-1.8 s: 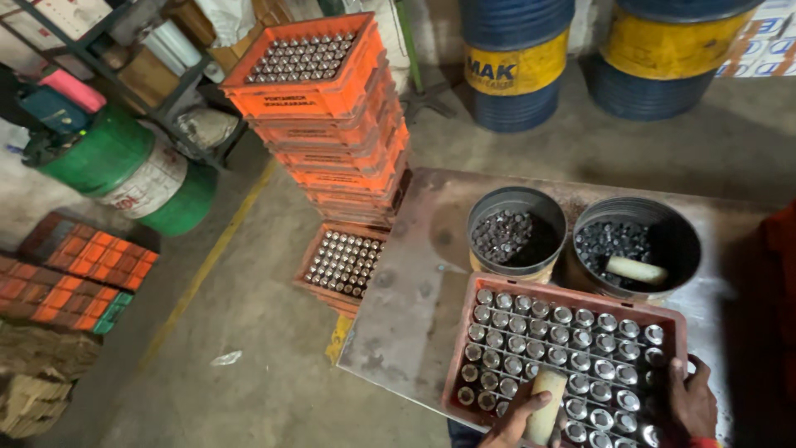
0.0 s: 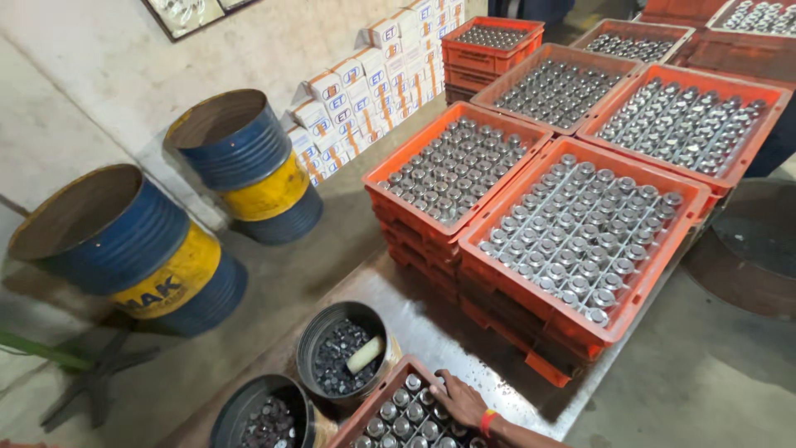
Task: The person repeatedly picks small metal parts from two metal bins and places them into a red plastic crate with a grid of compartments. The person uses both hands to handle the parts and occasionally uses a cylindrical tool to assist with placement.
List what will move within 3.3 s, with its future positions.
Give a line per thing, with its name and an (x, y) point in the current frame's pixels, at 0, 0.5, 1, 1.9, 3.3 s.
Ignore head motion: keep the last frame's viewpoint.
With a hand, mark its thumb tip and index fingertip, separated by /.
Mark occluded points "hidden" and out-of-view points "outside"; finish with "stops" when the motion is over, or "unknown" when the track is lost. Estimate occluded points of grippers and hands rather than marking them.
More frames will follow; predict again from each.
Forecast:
right hand: (430, 386)/(438, 373) (430, 388)/(438, 375) (430, 385)/(436, 370) outside/(457, 439) outside

